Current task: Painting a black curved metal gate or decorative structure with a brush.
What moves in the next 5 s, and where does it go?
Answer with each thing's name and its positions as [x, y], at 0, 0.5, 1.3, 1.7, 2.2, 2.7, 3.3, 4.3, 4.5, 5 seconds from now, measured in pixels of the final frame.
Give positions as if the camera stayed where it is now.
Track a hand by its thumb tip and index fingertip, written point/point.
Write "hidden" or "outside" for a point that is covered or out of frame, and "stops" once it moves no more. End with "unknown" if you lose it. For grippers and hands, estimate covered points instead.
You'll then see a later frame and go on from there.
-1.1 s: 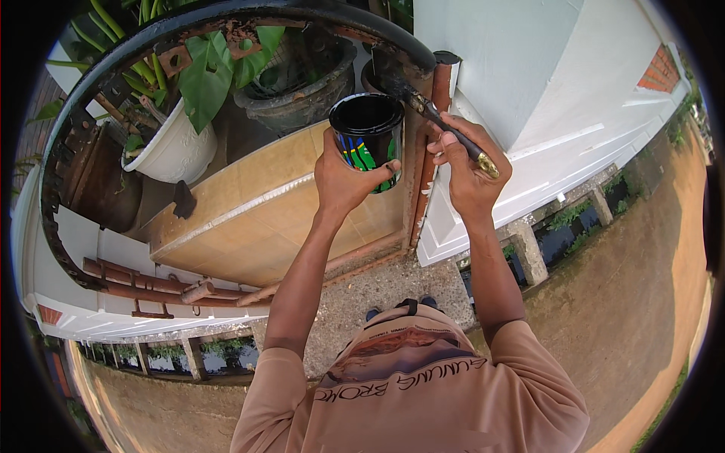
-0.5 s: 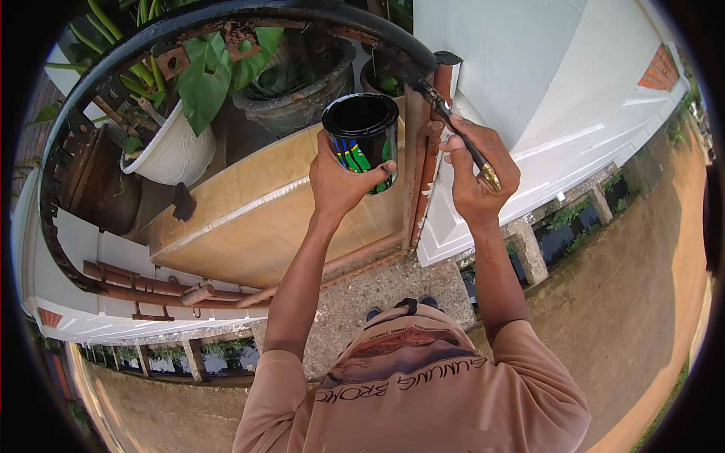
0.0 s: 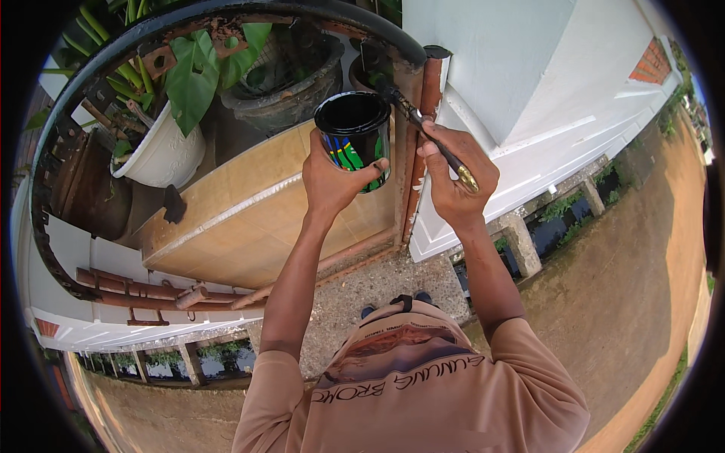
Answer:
black paint can with green label: [353, 137] [367, 135] [369, 145] [343, 145] [334, 138] [321, 130] [328, 133] [285, 156] [293, 148] [276, 140]
paintbrush with black and gold handle: [428, 133] [410, 129] [397, 124] [427, 108] [430, 102] [427, 95] [350, 133] [439, 83] [402, 46] [312, 42]
left hand: [385, 161]/[336, 125] [390, 168]/[340, 125] [386, 179]/[343, 130] [366, 175]/[330, 135] [360, 171]/[320, 126] [349, 162]/[306, 115] [353, 166]/[307, 122] [319, 180]/[270, 148] [328, 173]/[274, 143] [317, 163]/[256, 140]
right hand: [428, 141]/[430, 121] [410, 133]/[404, 106] [398, 129]/[393, 109] [429, 115]/[427, 95] [424, 104]/[424, 81] [417, 95]/[417, 69] [341, 124]/[325, 101] [420, 72]/[413, 50] [398, 54]/[391, 36] [317, 56]/[298, 19]

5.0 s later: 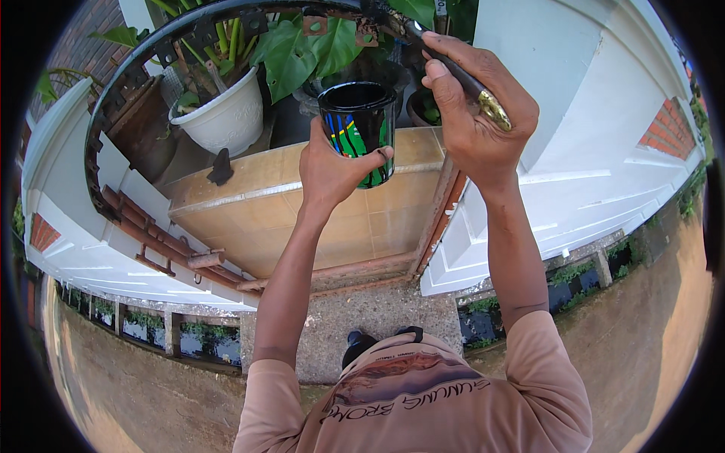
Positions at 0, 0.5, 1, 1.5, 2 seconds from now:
black paint can with green label: [359, 128] [361, 116] [373, 120] [366, 119] [362, 127]
paintbrush with black and gold handle: [439, 59] [416, 95] [416, 96] [423, 97] [427, 81]
left hand: [389, 153]/[339, 124] [380, 144]/[335, 110] [386, 152]/[349, 115] [384, 151]/[348, 110] [381, 154]/[342, 117]
right hand: [438, 68]/[437, 43] [413, 102]/[413, 83] [421, 103]/[420, 84] [422, 106]/[422, 87] [436, 92]/[435, 73]

